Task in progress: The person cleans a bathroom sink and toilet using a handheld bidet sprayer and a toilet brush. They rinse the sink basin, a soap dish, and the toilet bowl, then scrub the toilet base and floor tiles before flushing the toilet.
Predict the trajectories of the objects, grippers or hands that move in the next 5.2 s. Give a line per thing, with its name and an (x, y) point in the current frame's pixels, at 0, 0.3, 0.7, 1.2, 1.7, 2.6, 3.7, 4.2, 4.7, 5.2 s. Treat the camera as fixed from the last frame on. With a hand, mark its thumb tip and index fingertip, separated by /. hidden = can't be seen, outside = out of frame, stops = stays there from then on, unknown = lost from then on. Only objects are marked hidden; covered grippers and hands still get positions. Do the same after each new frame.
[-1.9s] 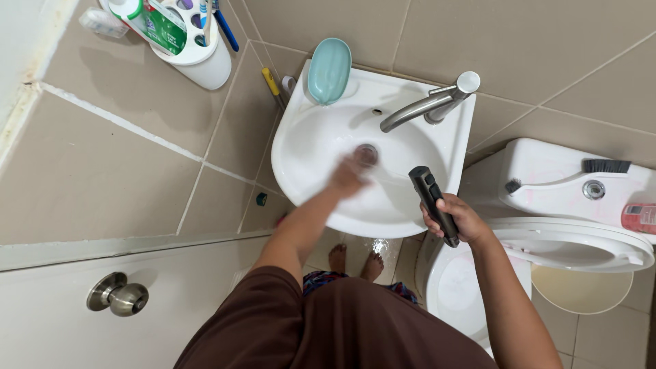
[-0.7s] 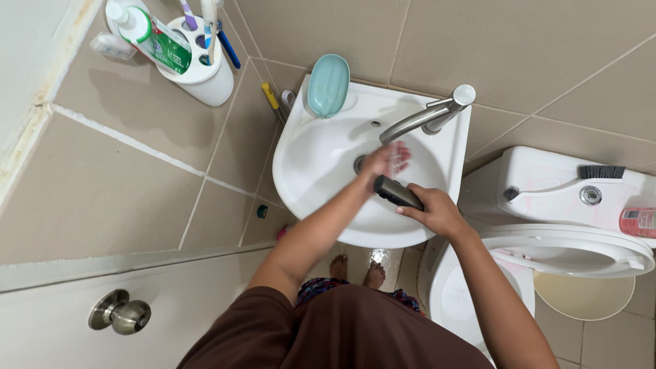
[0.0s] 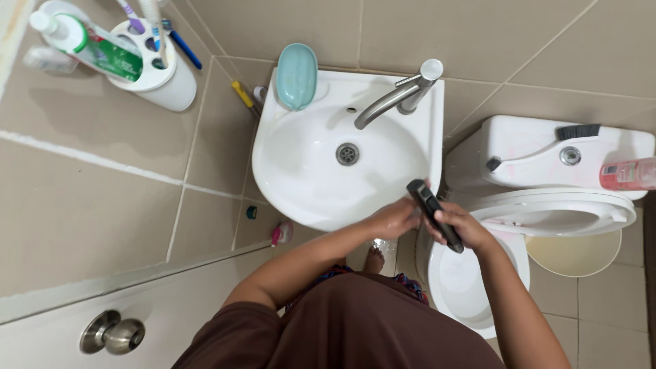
dark handheld bidet sprayer: (436, 215) (402, 233) (406, 230) (391, 237) (342, 238) (322, 200) (469, 183) (472, 153) (488, 168) (435, 217)
left hand: (424, 217)/(426, 184) (335, 201)/(325, 185) (339, 203)/(335, 191) (375, 226)/(380, 212) (312, 226)/(308, 209) (289, 215)/(292, 192) (446, 171)/(450, 140) (444, 186)/(437, 140) (412, 203)/(404, 184) (427, 213)/(419, 200)
right hand: (438, 211)/(429, 220) (403, 231)/(399, 241) (405, 227)/(403, 237) (392, 236)/(390, 246) (338, 241)/(337, 243) (319, 196)/(322, 207) (478, 177)/(457, 186) (480, 141)/(457, 157) (500, 163)/(472, 171) (433, 218)/(427, 219)

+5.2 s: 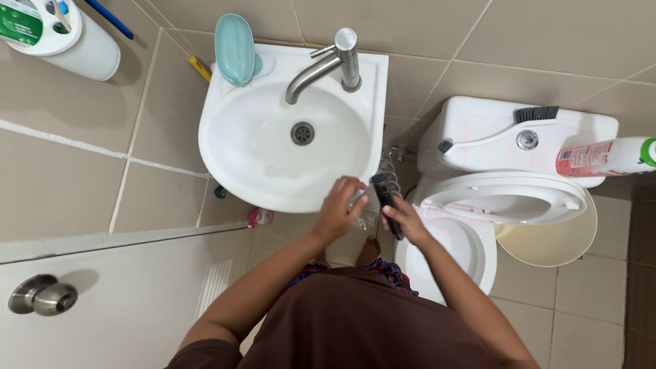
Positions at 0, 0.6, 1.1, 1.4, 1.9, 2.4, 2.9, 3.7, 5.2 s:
dark handheld bidet sprayer: (387, 205) (393, 196) (474, 225) (456, 220) (464, 199) (478, 170) (475, 167) (421, 218) (476, 206)
white scrub brush with dark bristles: (500, 132) (500, 132) (503, 134) (494, 143) (465, 136) (459, 143) (461, 137) (465, 155) (443, 184)
left hand: (366, 199)/(364, 186) (398, 195)/(397, 184) (469, 152)/(474, 145) (471, 168)/(471, 168) (447, 161)/(454, 164) (438, 162)/(443, 163) (437, 154)/(442, 155) (449, 175)/(441, 181) (427, 198)/(436, 202)
right hand: (384, 205)/(381, 206) (399, 196)/(390, 191) (484, 223)/(462, 219) (464, 216)/(444, 215) (470, 195)/(453, 194) (473, 162)/(470, 162) (468, 156)/(469, 158) (416, 217)/(412, 213) (492, 200)/(471, 199)

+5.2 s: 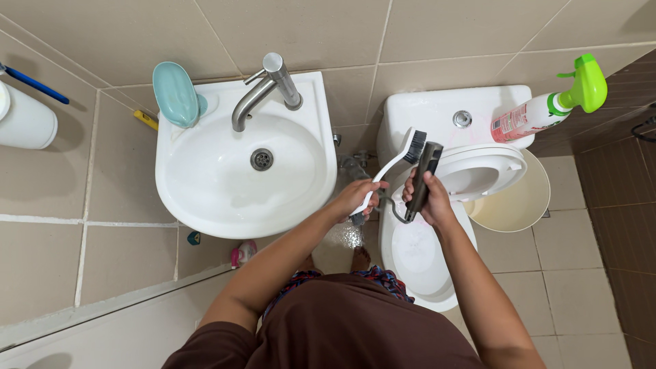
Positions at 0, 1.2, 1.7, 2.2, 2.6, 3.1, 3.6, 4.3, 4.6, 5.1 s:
dark handheld bidet sprayer: (422, 180) (427, 168) (400, 198) (412, 199) (408, 224) (419, 278) (418, 293) (419, 290) (423, 296) (426, 299)
white scrub brush with dark bristles: (387, 168) (386, 167) (378, 179) (372, 189) (371, 206) (395, 251) (388, 261) (441, 244) (442, 256) (441, 267)
left hand: (377, 185)/(388, 187) (376, 184)/(386, 187) (366, 186)/(384, 190) (360, 197)/(379, 201) (358, 212)/(379, 218) (383, 249)/(394, 261) (375, 265)/(386, 269) (437, 262)/(441, 253) (452, 258)/(449, 259) (441, 262)/(433, 273)
right hand: (433, 171)/(417, 175) (421, 161)/(421, 162) (395, 196)/(390, 193) (418, 197)/(403, 196) (418, 220)/(402, 219) (432, 277)/(415, 270) (432, 294)/(415, 283) (432, 291)/(413, 280) (436, 299)/(419, 287) (439, 303)/(422, 290)

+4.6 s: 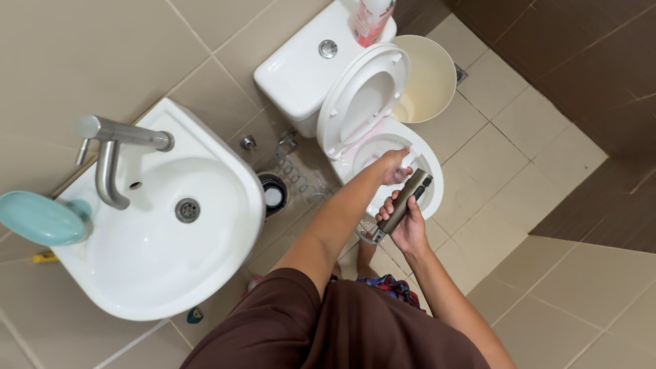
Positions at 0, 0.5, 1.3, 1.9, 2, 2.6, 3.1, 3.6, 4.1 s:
dark handheld bidet sprayer: (404, 203) (408, 203) (414, 197) (415, 186) (412, 186) (410, 183) (412, 184) (386, 205) (402, 200)
white scrub brush with dark bristles: (408, 161) (414, 170) (395, 170) (376, 167) (373, 167) (373, 168) (379, 168) (405, 156) (394, 167)
left hand: (416, 157)/(415, 160) (411, 167)/(411, 181) (374, 195)/(381, 181) (346, 188)/(358, 168) (344, 188)/(356, 168) (343, 193)/(357, 170) (354, 192)/(366, 171) (394, 173)/(397, 175) (390, 173)/(384, 190)
right hand: (414, 197)/(396, 199) (419, 198)/(401, 199) (427, 191)/(408, 193) (426, 179)/(409, 182) (424, 179)/(407, 182) (423, 174)/(406, 178) (421, 176)/(405, 181) (392, 198)/(378, 200) (409, 193)/(394, 195)

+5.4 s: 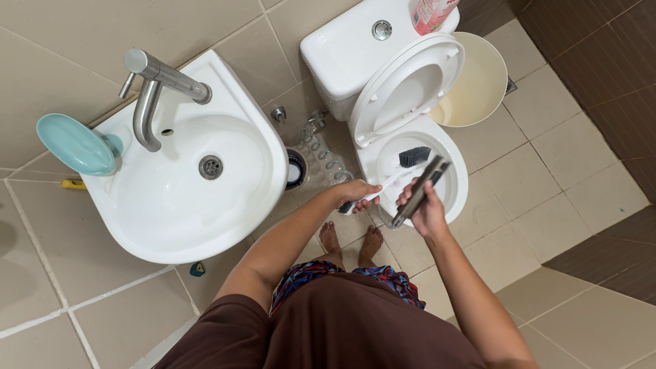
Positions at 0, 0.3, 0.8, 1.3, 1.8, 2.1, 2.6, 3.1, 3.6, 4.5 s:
dark handheld bidet sprayer: (420, 190) (424, 191) (424, 188) (397, 204) (391, 217) (370, 225) (365, 250) (346, 255) (305, 261) (311, 238)
white scrub brush with dark bristles: (387, 181) (390, 170) (391, 171) (419, 157) (420, 167) (377, 179) (306, 226) (283, 262) (282, 275) (288, 227)
left hand: (381, 188)/(374, 203) (370, 185)/(371, 180) (368, 189)/(376, 167) (404, 177)/(408, 165) (409, 187)/(410, 178) (363, 209)/(366, 184) (313, 254)/(301, 234) (294, 279)/(281, 266) (277, 299)/(263, 296) (271, 269)/(261, 260)
right hand: (427, 180)/(412, 185) (434, 182)/(417, 186) (434, 178)/(419, 182) (403, 196)/(390, 199) (390, 214)/(382, 214) (367, 232)/(364, 229) (379, 254)/(363, 245) (360, 258)/(345, 248) (318, 263)/(281, 249) (322, 243)/(305, 237)

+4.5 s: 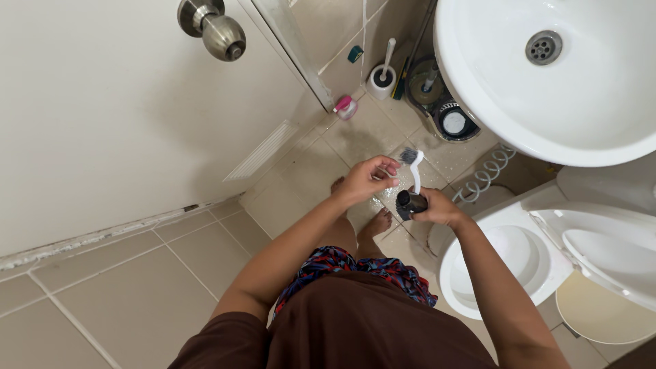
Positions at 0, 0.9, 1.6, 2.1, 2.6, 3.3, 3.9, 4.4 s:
dark handheld bidet sprayer: (411, 204) (394, 159) (384, 130) (368, 84) (361, 70) (359, 64) (353, 52) (357, 57)
white scrub brush with dark bristles: (415, 175) (394, 135) (377, 108) (354, 93) (322, 109) (321, 105) hidden hidden
left hand: (396, 183)/(397, 167) (374, 121)/(373, 120) (370, 86)/(368, 83) (351, 94)/(349, 88) (345, 80)/(337, 79) (345, 78)/(336, 81) (343, 72)/(342, 72) (346, 71)/(345, 66)
right hand: (413, 218)/(407, 196) (393, 174)/(398, 156) (383, 141)/(387, 117) (357, 90)/(360, 81) (354, 82)/(357, 71) (352, 76)/(354, 65) (348, 62)/(354, 53) (351, 62)/(356, 54)

